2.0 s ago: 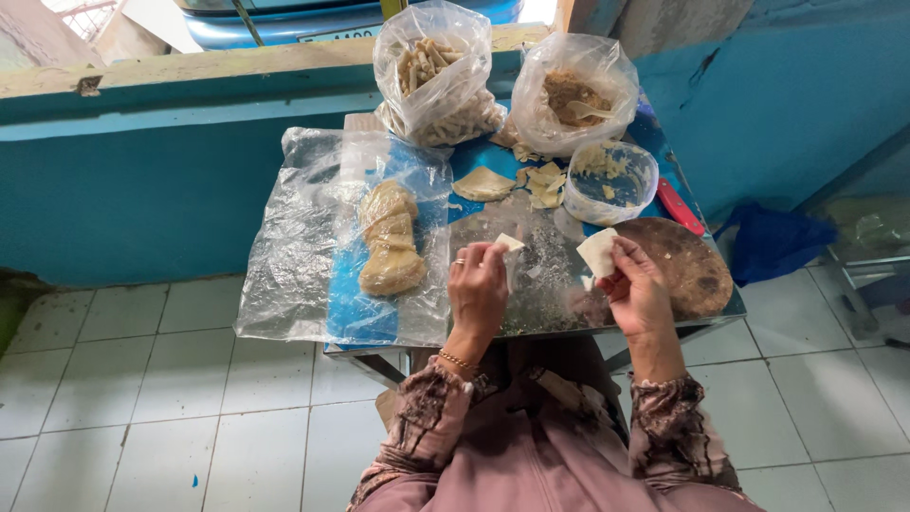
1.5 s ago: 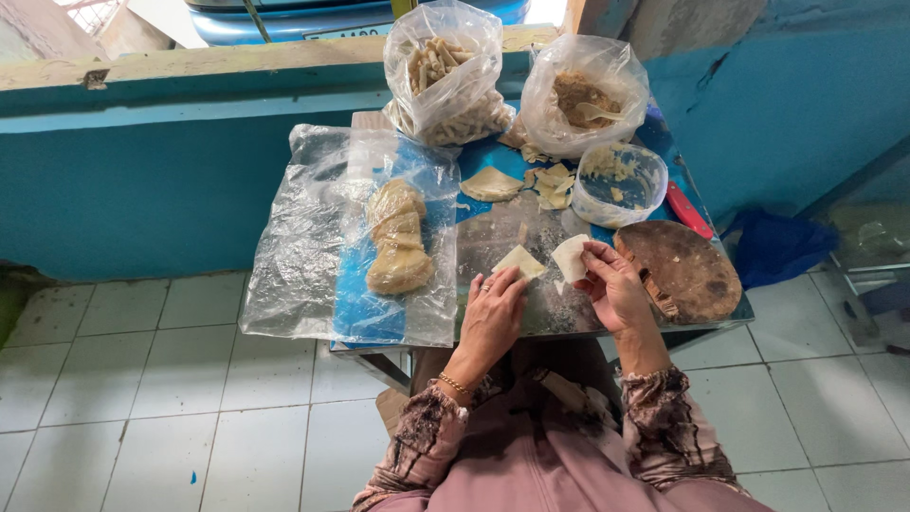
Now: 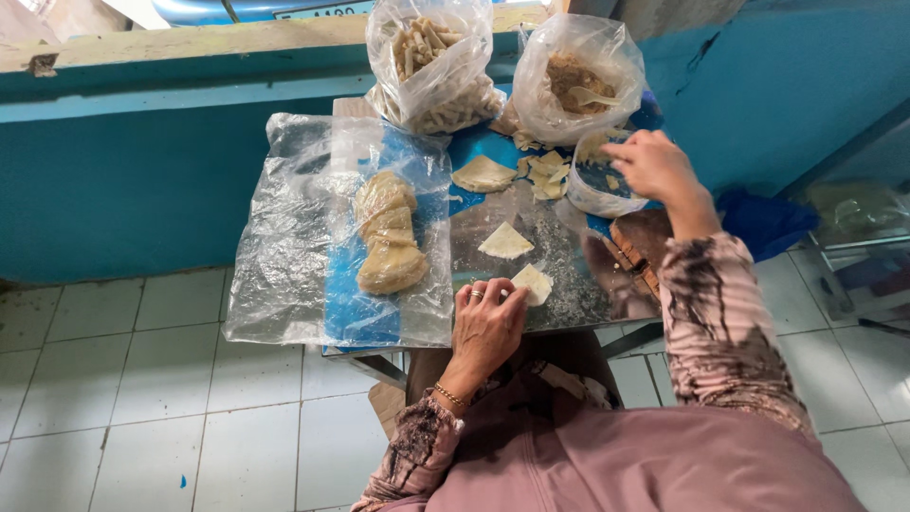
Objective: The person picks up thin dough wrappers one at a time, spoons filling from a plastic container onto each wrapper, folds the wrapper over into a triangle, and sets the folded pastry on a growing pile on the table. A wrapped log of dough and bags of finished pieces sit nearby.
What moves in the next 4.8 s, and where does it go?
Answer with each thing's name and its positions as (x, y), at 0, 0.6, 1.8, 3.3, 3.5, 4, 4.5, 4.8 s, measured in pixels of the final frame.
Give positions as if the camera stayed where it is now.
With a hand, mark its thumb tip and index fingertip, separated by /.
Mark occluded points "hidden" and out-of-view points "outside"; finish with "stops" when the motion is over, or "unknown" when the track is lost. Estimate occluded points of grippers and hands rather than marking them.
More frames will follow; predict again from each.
small white plastic spoon: (591, 97) (591, 97) (591, 97) (591, 142) (556, 258) (551, 283) (554, 277) (590, 170)
left hand: (522, 307)/(526, 291) (520, 306)/(523, 294) (523, 308)/(523, 298) (513, 303)/(513, 292) (507, 294)/(511, 282) (518, 302)/(526, 285) (517, 305)/(525, 290) (510, 296)/(509, 280)
right hand: (611, 168)/(600, 158) (585, 226)/(560, 220) (559, 297)/(528, 280) (617, 140)/(614, 145) (580, 251)/(581, 245) (570, 282)/(571, 275) (577, 274)/(578, 269) (621, 179)/(613, 183)

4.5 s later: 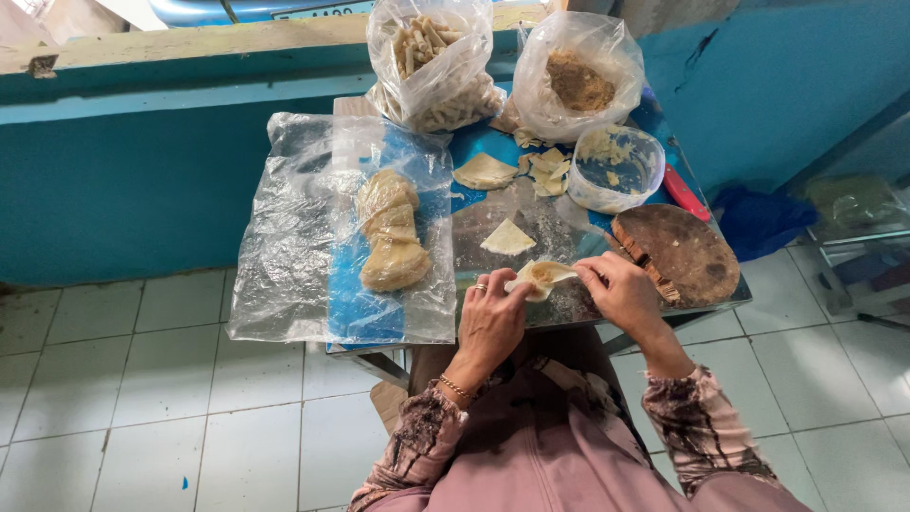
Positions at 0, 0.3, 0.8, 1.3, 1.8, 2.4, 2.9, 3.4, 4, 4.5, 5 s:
small white plastic spoon: (556, 273) (591, 167) (591, 101) stops
left hand: (520, 301)/(527, 286) (512, 293)/(511, 276) (515, 289)/(511, 288) (516, 283)/(505, 280) (518, 284)/(506, 275) (514, 281)/(504, 276) (520, 307)/(522, 292) (517, 291)/(519, 286) (521, 281)/(521, 278) (520, 285)/(521, 282) (518, 271)/(519, 266)
right hand: (579, 270)/(579, 265) (622, 175)/(613, 179) (572, 152)/(578, 149) (546, 283)/(552, 278) (541, 279)/(551, 276) (539, 283)/(546, 274) (536, 308)/(536, 281) (536, 282)/(536, 272) (539, 285)/(535, 275) (529, 278)/(535, 273) (530, 279)/(531, 270)

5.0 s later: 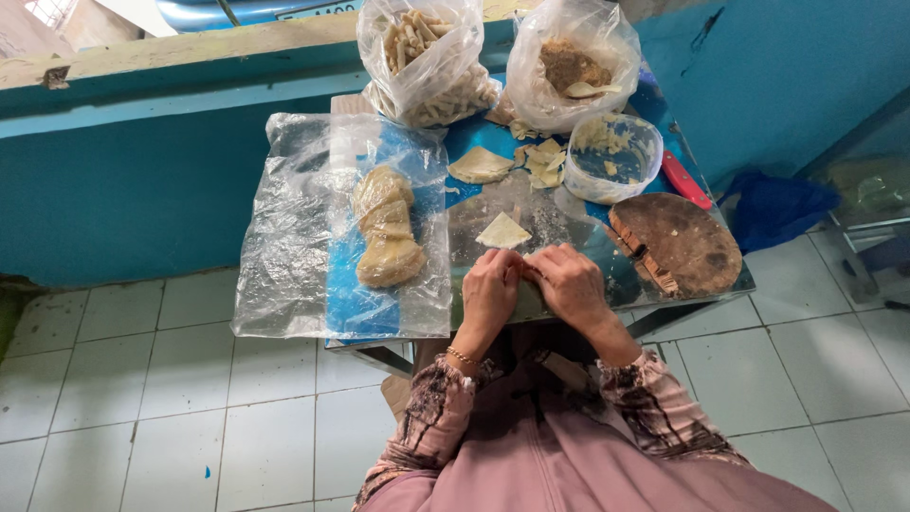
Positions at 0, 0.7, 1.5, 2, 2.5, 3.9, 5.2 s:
thin pale dough wrapper: (503, 232) (503, 232) (503, 232) (503, 232) (510, 232) (528, 251) (528, 251)
left hand: (516, 264)/(517, 259) (525, 272)/(522, 272) (527, 268)/(522, 267) (522, 252)/(521, 259) (491, 244)/(482, 217) (511, 249)/(507, 250) (509, 255)/(506, 257)
right hand: (527, 272)/(529, 263) (540, 285)/(540, 276) (541, 269)/(534, 257) (530, 268)/(525, 254) (464, 53)/(457, 31) (634, 136)/(619, 128) (560, 243)/(532, 232)

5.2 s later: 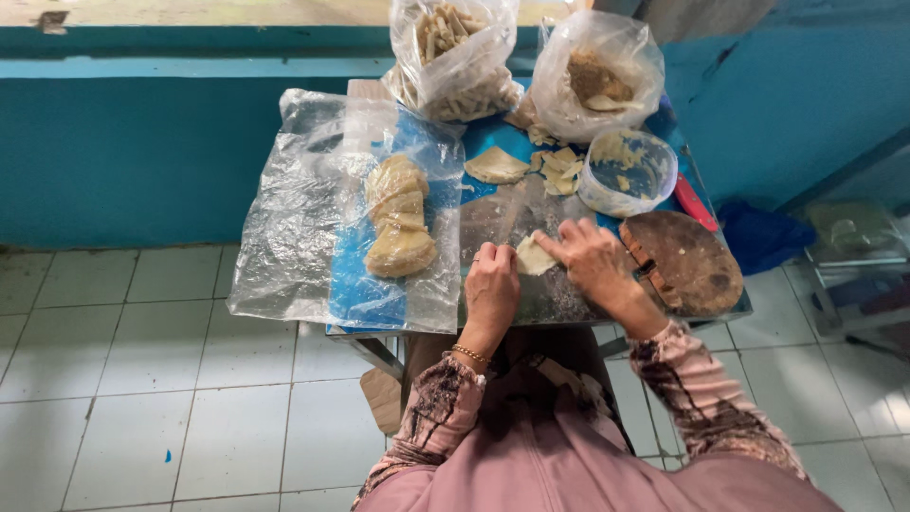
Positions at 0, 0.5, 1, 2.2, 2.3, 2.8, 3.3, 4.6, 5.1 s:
small white plastic spoon: (609, 104) (609, 104) (609, 104) (602, 96) (600, 104) (617, 98) (547, 251) (604, 93) (592, 104)
left hand: (513, 258)/(510, 260) (513, 257)/(512, 258) (515, 257)/(512, 258) (516, 263)/(514, 264) (517, 263)/(515, 261) (514, 261)/(511, 253) (514, 269)/(521, 253) (517, 282)/(523, 254) (510, 263)/(504, 261)
right hand: (564, 251)/(539, 237) (564, 257)/(544, 246) (558, 255)/(534, 242) (621, 89)/(619, 89) (620, 94)/(616, 93) (643, 101)/(640, 104) (569, 241)/(568, 238) (606, 107)/(613, 68) (544, 260)/(553, 253)

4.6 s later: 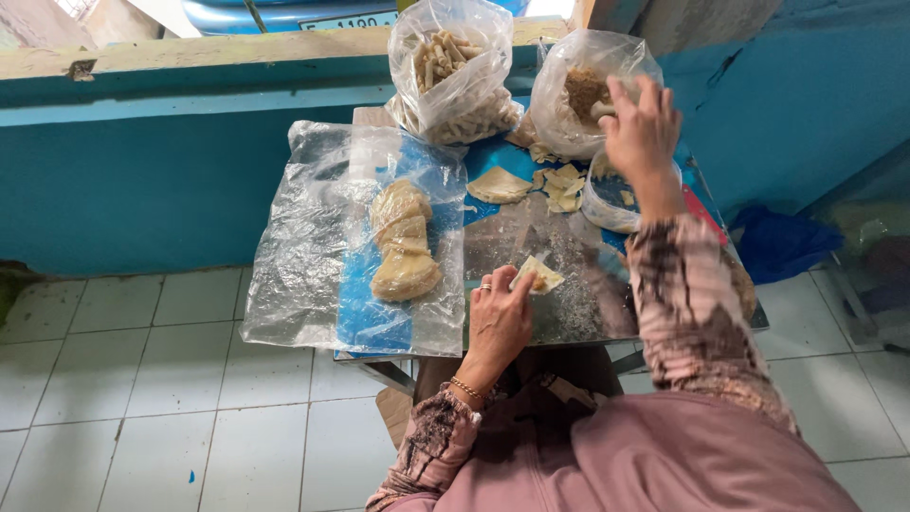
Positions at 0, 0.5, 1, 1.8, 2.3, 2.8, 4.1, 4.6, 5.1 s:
thin pale dough wrapper: (537, 276) (535, 275) (533, 272) (528, 263) (527, 271) (538, 286) (534, 275) (546, 276) (616, 116)
left hand: (524, 300)/(529, 273) (517, 282)/(510, 280) (524, 290)/(524, 276) (526, 273)/(527, 272) (522, 270)/(521, 271) (533, 293)/(532, 294) (528, 276)/(526, 272) (541, 280)/(540, 271) (536, 278)/(536, 271)
right hand: (608, 122)/(613, 84) (551, 277)/(560, 270) (544, 286)/(543, 273) (533, 271)/(537, 267) (534, 277)/(531, 268) (544, 290)/(551, 282) (541, 292)/(537, 268) (553, 280)/(551, 272) (606, 121)/(607, 112)

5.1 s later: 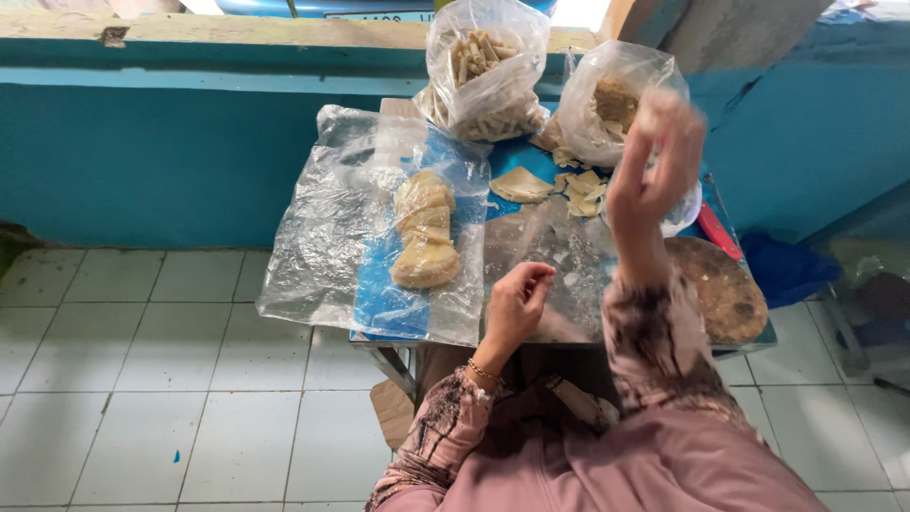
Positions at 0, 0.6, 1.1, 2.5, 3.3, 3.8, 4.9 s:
thin pale dough wrapper: hidden (511, 184) (540, 159) (538, 281) (546, 268) (548, 269) (554, 267)
thin pale dough wrapper: hidden hidden (542, 162) (582, 238) (557, 295) (558, 291) (564, 291)
left hand: (549, 278)/(550, 271) (552, 283)/(553, 276) (543, 274)/(543, 267) (517, 291)/(515, 281) (538, 300)/(537, 283) (533, 297)/(533, 292) (543, 296)/(541, 293)
right hand: (639, 127)/(641, 117) (522, 188)/(523, 181) (552, 148)/(553, 146) (581, 258)/(585, 250) (564, 281)/(564, 270) (562, 279)/(573, 267) (650, 180)/(641, 176)

